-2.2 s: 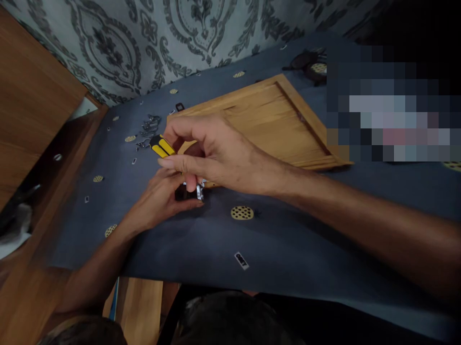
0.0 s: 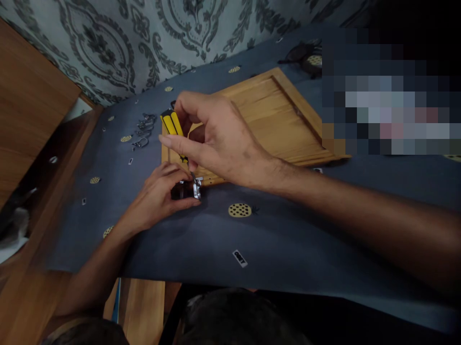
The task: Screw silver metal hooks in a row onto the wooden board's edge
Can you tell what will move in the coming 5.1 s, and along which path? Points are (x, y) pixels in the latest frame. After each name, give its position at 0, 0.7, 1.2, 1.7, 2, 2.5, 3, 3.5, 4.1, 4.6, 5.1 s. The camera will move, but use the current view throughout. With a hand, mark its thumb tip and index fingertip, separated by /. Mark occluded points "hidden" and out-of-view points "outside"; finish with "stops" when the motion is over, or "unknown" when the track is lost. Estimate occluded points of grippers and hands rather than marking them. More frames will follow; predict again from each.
yellow and black screwdriver: (178, 140) (172, 143) (172, 143) (171, 142) (171, 147) (177, 138) (177, 140) (173, 144) (167, 151) (169, 148) (172, 146)
right hand: (155, 134)/(181, 135) (158, 143)/(180, 138) (153, 146)/(180, 141) (155, 144)/(180, 149) (148, 154)/(181, 144) (152, 137)/(183, 134) (157, 139)/(181, 137) (156, 148)/(176, 142) (154, 157)/(177, 153) (159, 159)/(174, 156) (149, 151)/(185, 147)

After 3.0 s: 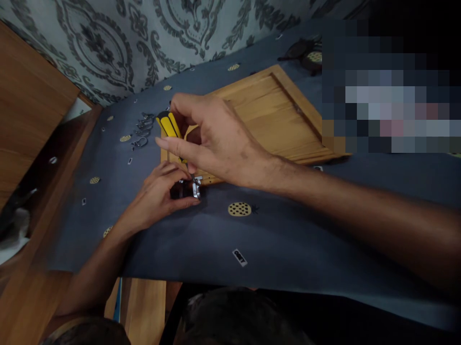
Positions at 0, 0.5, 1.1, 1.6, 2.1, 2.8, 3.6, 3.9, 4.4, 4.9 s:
yellow and black screwdriver: (175, 139) (170, 142) (165, 150) (167, 147) (169, 145) (177, 140) (173, 147) (171, 148) (173, 139) (178, 139)
right hand: (155, 138)/(179, 135) (154, 147)/(174, 141) (152, 157)/(175, 152) (157, 158)/(172, 155) (147, 150)/(183, 145) (155, 145)/(186, 142) (155, 159)/(177, 149) (161, 161)/(182, 163) (150, 145)/(182, 143) (162, 146)/(182, 145)

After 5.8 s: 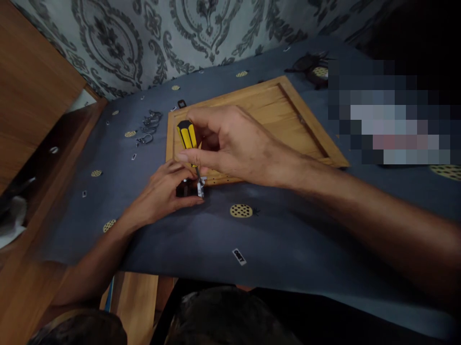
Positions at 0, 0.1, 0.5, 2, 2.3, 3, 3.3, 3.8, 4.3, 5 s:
right hand: (176, 157)/(193, 149) (179, 157)/(185, 148) (174, 160)/(203, 156) (167, 162)/(195, 155) (171, 159)/(195, 154) (172, 158)/(197, 155) (166, 160)/(194, 155) (176, 157)/(196, 155) (168, 160)/(196, 155) (171, 157)/(199, 152)

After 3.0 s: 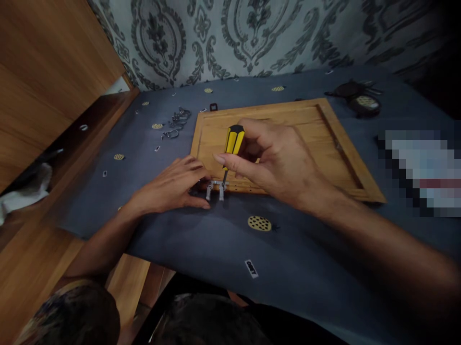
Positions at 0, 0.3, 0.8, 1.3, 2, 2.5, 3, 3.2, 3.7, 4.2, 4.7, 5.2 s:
yellow and black screwdriver: (232, 149) (231, 149) (232, 149) (231, 148) (232, 148) (233, 150) (232, 152) (245, 139) (236, 148) (233, 151) (241, 151) (240, 147)
left hand: (211, 205)/(210, 185) (204, 201)/(205, 173) (210, 204)/(211, 186) (204, 208)/(208, 170) (228, 212)/(220, 181) (227, 204)/(221, 187) (226, 203)/(224, 185) (225, 203)/(219, 186) (225, 204)/(225, 185) (224, 202)/(226, 184) (223, 203)/(220, 186) (225, 208)/(221, 179)
right hand: (212, 157)/(238, 158) (208, 158)/(234, 158) (215, 157)/(237, 158) (209, 157)/(237, 158) (213, 155)/(240, 156) (214, 153)/(242, 156) (209, 155)/(243, 158) (218, 142)/(253, 147) (216, 150)/(246, 153) (218, 154)/(245, 159) (220, 163)/(239, 166) (214, 155)/(235, 158)

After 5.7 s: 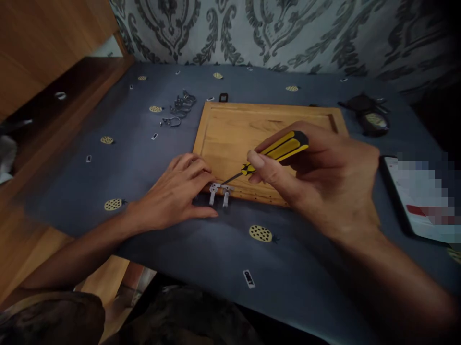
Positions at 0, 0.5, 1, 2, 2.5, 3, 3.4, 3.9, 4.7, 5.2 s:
yellow and black screwdriver: (269, 157) (260, 161) (259, 162) (257, 161) (241, 156) (233, 158) (231, 157) (274, 143) (242, 158) (229, 161)
right hand: (239, 158)/(260, 166) (231, 165)/(253, 168) (228, 167)/(247, 171) (230, 165)/(247, 167) (210, 168)/(236, 167) (215, 166)/(213, 155) (201, 167)/(229, 174) (239, 140)/(245, 159) (214, 167)/(237, 171) (211, 174)/(221, 178)

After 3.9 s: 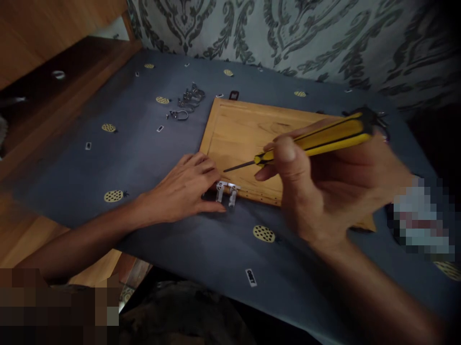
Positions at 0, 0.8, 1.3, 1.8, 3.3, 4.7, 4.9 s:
yellow and black screwdriver: (308, 143) (264, 156) (251, 158) (251, 154) (309, 169) (258, 147) (255, 145)
right hand: (269, 137)/(270, 157) (235, 163)/(253, 169) (232, 170)/(238, 175) (223, 170)/(238, 175) (280, 167)/(285, 163) (234, 163)/(238, 165) (232, 163)/(237, 164)

